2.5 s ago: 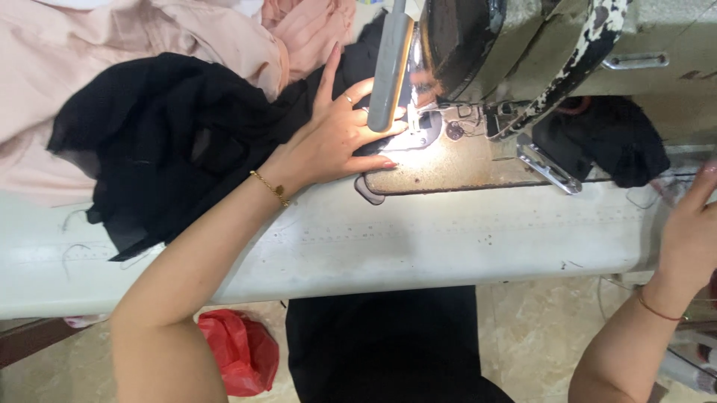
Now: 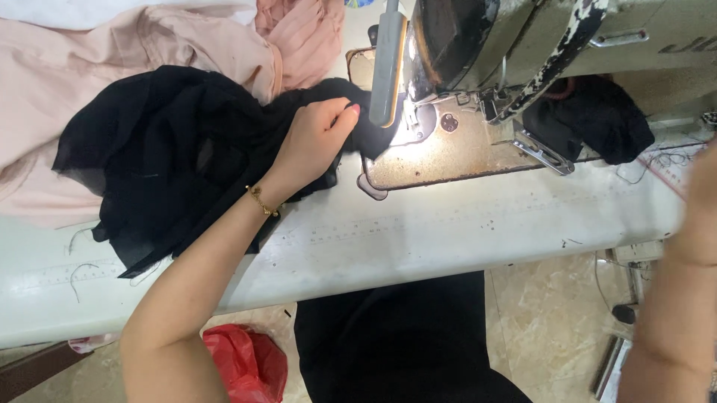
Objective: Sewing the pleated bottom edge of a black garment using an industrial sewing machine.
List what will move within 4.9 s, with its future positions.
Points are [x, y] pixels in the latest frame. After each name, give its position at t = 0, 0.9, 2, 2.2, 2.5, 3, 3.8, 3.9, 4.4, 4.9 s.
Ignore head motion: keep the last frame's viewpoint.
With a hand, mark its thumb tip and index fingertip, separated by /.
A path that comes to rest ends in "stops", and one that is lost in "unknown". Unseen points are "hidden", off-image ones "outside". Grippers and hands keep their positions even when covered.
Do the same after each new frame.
black pleated garment: [202, 157] [213, 154] [215, 151] [216, 153] [220, 154] [218, 154] [225, 155] stops
metal thread snips: [543, 153] [534, 124] [399, 149] [424, 139] [424, 141] [415, 135] [451, 149] [447, 148] [428, 167] [419, 147]
left hand: [355, 107]/[333, 122] [377, 161]/[368, 154] [376, 177]/[379, 171] [372, 202]/[375, 193] [369, 218]/[375, 209] [366, 226]/[370, 218] [396, 159]/[386, 132] [397, 167]/[385, 134] [392, 149]/[389, 144] [387, 133]/[382, 129]
right hand: [688, 129]/[691, 129] [527, 131]/[532, 128] [408, 163]/[416, 152] [433, 159]/[443, 147] [431, 159]/[436, 134] [417, 147]/[429, 143] [457, 159]/[474, 147] [457, 160]/[474, 146] [426, 184]/[442, 176] [417, 159]/[431, 157]

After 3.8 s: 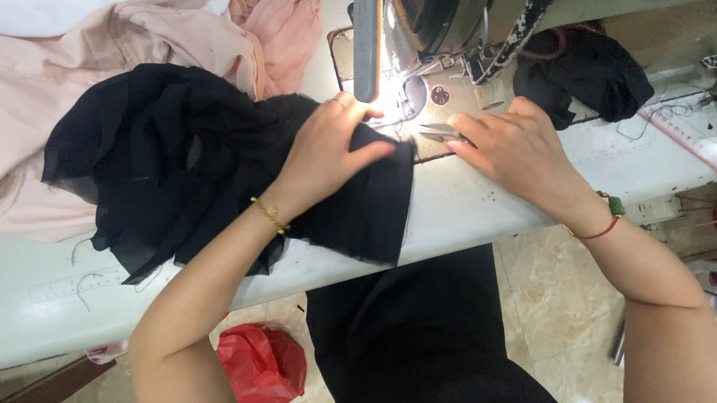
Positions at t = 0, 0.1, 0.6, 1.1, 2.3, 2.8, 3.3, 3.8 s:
metal thread snips: [445, 134] [442, 134] [425, 155] [415, 135] [414, 127] [409, 120] [425, 116] [420, 119]
left hand: [388, 151]/[376, 123] [390, 159]/[375, 126] [384, 140]/[380, 135] [377, 124]/[371, 120] [376, 119]/[368, 120] [374, 115]/[374, 119] [374, 116]/[365, 94] [388, 140]/[361, 79]
right hand: [452, 145]/[468, 130] [452, 145]/[469, 129] [422, 173]/[438, 164] [410, 149]/[425, 144] [416, 139]/[431, 142] [414, 134]/[423, 136] [429, 130]/[442, 124] [429, 137]/[421, 130]

